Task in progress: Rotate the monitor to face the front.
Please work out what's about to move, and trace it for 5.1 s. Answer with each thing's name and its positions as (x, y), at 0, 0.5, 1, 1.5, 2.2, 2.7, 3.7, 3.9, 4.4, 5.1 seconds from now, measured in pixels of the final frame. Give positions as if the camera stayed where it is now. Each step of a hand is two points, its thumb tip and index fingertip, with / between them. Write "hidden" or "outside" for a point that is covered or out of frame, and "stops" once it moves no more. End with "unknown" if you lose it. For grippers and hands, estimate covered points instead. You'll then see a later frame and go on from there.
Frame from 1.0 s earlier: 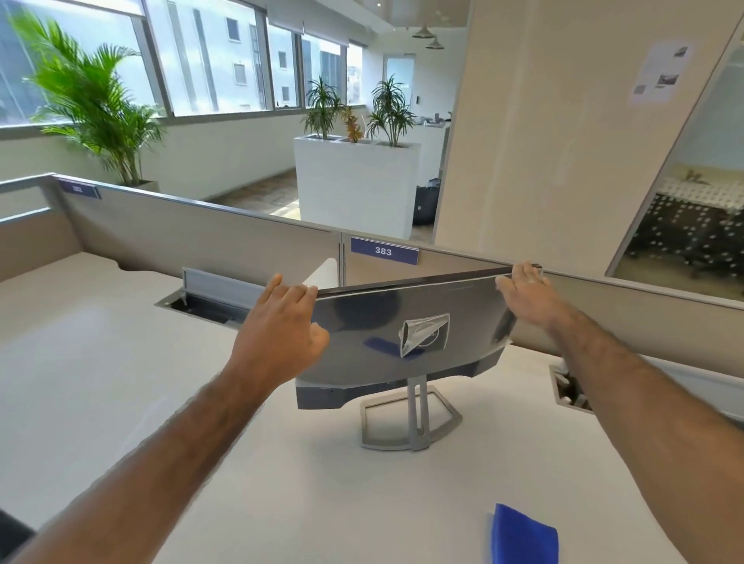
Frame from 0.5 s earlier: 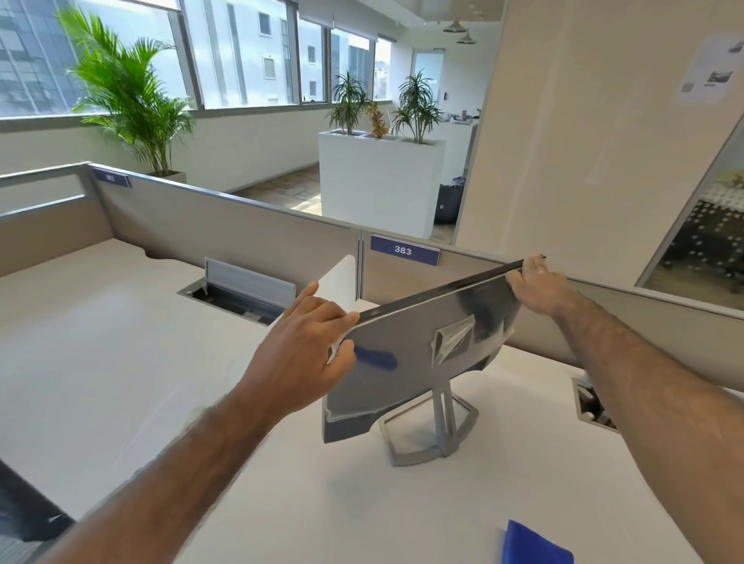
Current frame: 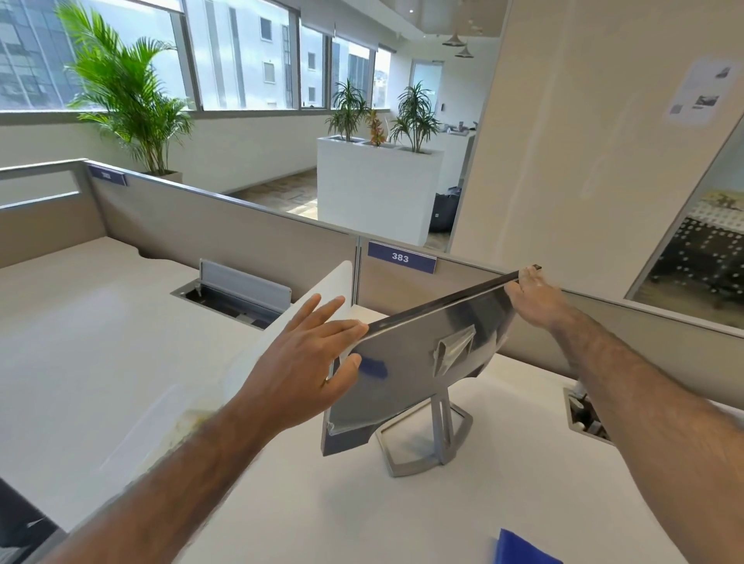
black computer monitor: (424, 358) (424, 359) (419, 361) (424, 365) (403, 361) (398, 366) (436, 383) (435, 378) (446, 375) (447, 372)
left hand: (361, 351)/(368, 328) (402, 358)/(405, 308) (355, 353)/(357, 314) (375, 372)/(399, 347) (440, 293)/(463, 295) (440, 296)/(464, 293) (455, 300)/(479, 294) (456, 291)/(476, 281) (451, 291)/(470, 279) (432, 298)/(449, 277)
right hand: (511, 283)/(525, 270) (505, 285)/(521, 271) (493, 276)/(503, 279) (483, 274)/(483, 272) (355, 367)/(405, 335) (371, 370)/(408, 358) (458, 447)/(503, 419) (440, 456)/(510, 418) (471, 434)/(554, 417) (505, 411)/(602, 393)

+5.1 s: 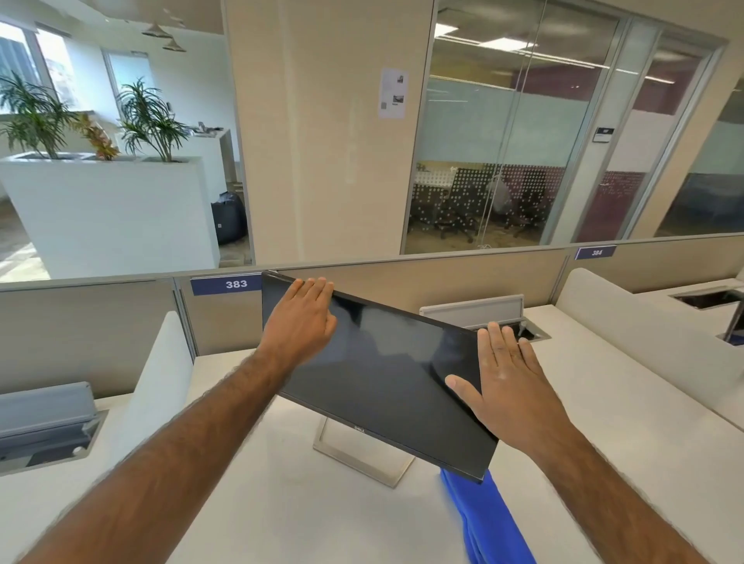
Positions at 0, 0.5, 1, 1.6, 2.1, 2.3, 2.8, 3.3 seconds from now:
black computer monitor: (378, 370) (380, 370) (378, 360) (397, 353) (395, 355) stops
left hand: (326, 312)/(327, 285) (292, 324)/(297, 293) (292, 332)/(292, 306) (299, 349)/(290, 311) (281, 346)/(274, 299) (277, 350)/(276, 302) (282, 347)/(274, 299) (305, 346)/(288, 310)
right hand: (460, 373)/(484, 325) (455, 360)/(485, 316) (454, 317)/(469, 287) (461, 297)/(463, 275) (464, 305)/(474, 281) stops

